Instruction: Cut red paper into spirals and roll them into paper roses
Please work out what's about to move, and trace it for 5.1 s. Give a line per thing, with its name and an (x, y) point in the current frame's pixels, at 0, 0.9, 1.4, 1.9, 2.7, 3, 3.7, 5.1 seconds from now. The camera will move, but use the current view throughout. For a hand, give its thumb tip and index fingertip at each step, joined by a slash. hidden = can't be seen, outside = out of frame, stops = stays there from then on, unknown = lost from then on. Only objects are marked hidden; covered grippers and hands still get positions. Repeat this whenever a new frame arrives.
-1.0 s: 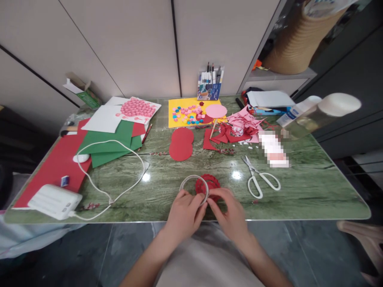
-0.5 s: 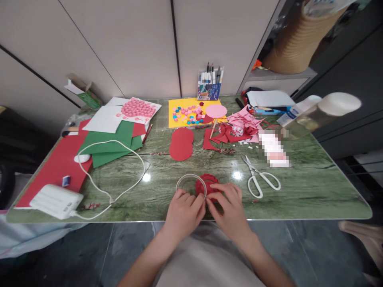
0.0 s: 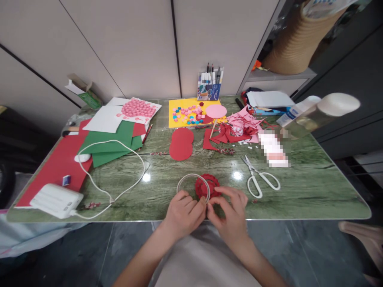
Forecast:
thin white tape roll: (193, 191) (192, 194) (195, 209) (197, 214) (165, 174) stops
small white piece of tape: hidden hidden hidden hidden (210, 203) (207, 207) (210, 213) (206, 187)
left hand: (203, 205)/(206, 201) (202, 202)/(203, 202) (204, 227)/(208, 220) (197, 219)/(199, 218) (212, 206)/(211, 210) (207, 209)/(204, 213) (209, 214)/(209, 219) (210, 207)/(209, 193)
right hand: (212, 202)/(211, 204) (210, 199)/(208, 199) (213, 223)/(211, 224) (226, 206)/(225, 207) (219, 215)/(211, 204) (216, 219)/(208, 207) (216, 213)/(214, 214) (207, 185)/(208, 186)

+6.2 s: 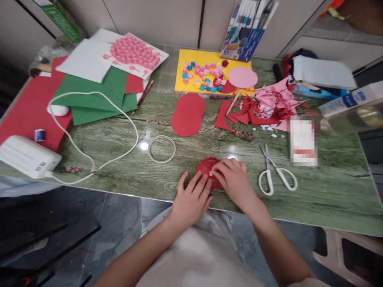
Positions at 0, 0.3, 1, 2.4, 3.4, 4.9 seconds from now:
left hand: (211, 197)/(213, 181) (212, 197)/(213, 181) (212, 196)/(213, 180) (213, 189)/(213, 175) (215, 194)/(214, 181) (216, 151)/(213, 148)
right hand: (213, 171)/(213, 173) (213, 172)/(213, 172) (212, 172)/(212, 172) (211, 165)/(217, 151) (214, 172)/(216, 156) (231, 159)/(227, 152)

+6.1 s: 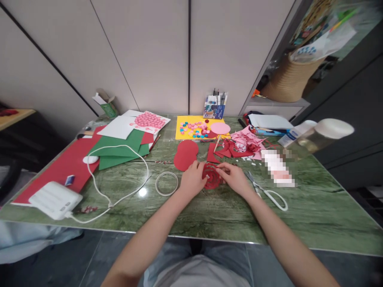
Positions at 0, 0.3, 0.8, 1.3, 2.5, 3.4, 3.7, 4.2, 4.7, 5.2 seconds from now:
red paper spiral: (211, 177) (213, 180) (212, 185) (211, 188) (210, 188) (207, 184) (210, 187) (207, 185) (208, 189) (208, 190)
wooden stick tool: (217, 144) (217, 144) (217, 144) (217, 144) (229, 158) (236, 178) (232, 181) (233, 158) (228, 160) (226, 160)
left hand: (207, 177)/(206, 165) (210, 177)/(211, 169) (210, 174)/(211, 172) (212, 175)/(210, 175) (211, 173)/(208, 170) (210, 170)/(207, 169) (212, 176)/(214, 176) (210, 171)/(210, 175) (215, 176)/(215, 182) (216, 181)/(216, 184)
right hand: (218, 170)/(216, 170) (216, 174)/(212, 173) (216, 174)/(214, 174) (222, 162)/(219, 163) (235, 157)/(233, 153) (217, 173)/(220, 173) (216, 177)/(218, 176) (221, 167)/(219, 170) (217, 171)/(217, 172) (215, 172)/(216, 175)

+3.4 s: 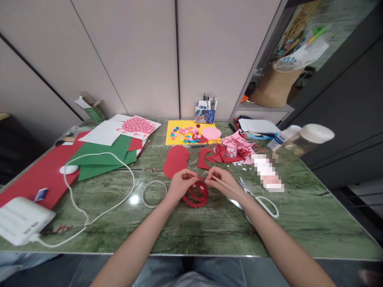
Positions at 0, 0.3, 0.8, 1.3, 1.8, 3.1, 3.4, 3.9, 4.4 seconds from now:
wooden stick tool: (226, 185) (222, 188) (222, 164) (216, 166) (214, 166) (221, 167) (222, 168) (220, 164) (216, 164)
left hand: (199, 178)/(197, 176) (202, 184)/(204, 184) (199, 179)/(199, 183) (204, 184)/(205, 191) (205, 190)/(205, 193) (205, 187)/(204, 188) stops

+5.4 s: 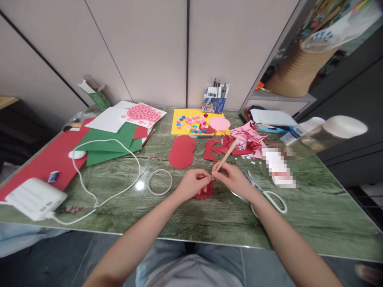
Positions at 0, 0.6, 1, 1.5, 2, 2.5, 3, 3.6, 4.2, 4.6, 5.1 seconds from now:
left hand: (212, 179)/(213, 183) (212, 178)/(213, 183) (212, 179)/(213, 183) (212, 179)/(213, 185) (212, 180)/(213, 185) (213, 180)/(213, 184) (214, 181)/(213, 185) (215, 180)/(213, 187) (213, 179)/(214, 186) (212, 178)/(215, 184) (210, 174)/(214, 175)
right hand: (213, 173)/(213, 174) (213, 173)/(213, 174) (213, 172)/(213, 173) (212, 173)/(212, 174) (210, 174)/(212, 176) (211, 173)/(212, 176) (212, 173)/(213, 175) (212, 173)/(212, 176) (211, 172)/(213, 175) (212, 172)/(212, 172) (217, 166)/(218, 168)

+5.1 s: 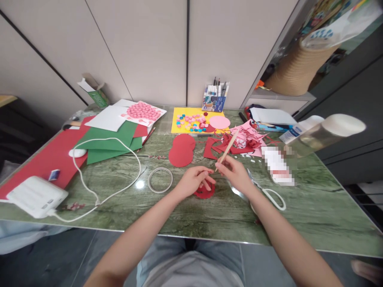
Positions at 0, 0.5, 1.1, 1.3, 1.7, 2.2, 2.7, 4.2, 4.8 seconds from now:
red paper spiral: (205, 189) (204, 184) (208, 179) (208, 177) (209, 176) (209, 179) stops
wooden stick tool: (226, 151) (222, 161) (218, 161) stops
right hand: (217, 164)/(218, 166) (236, 165)/(238, 165) (214, 169)/(211, 165) (215, 168)/(211, 165) (217, 167)/(212, 164) (217, 167)/(213, 166) (216, 168)/(213, 167) (215, 170)/(214, 171) (215, 171)/(214, 171)

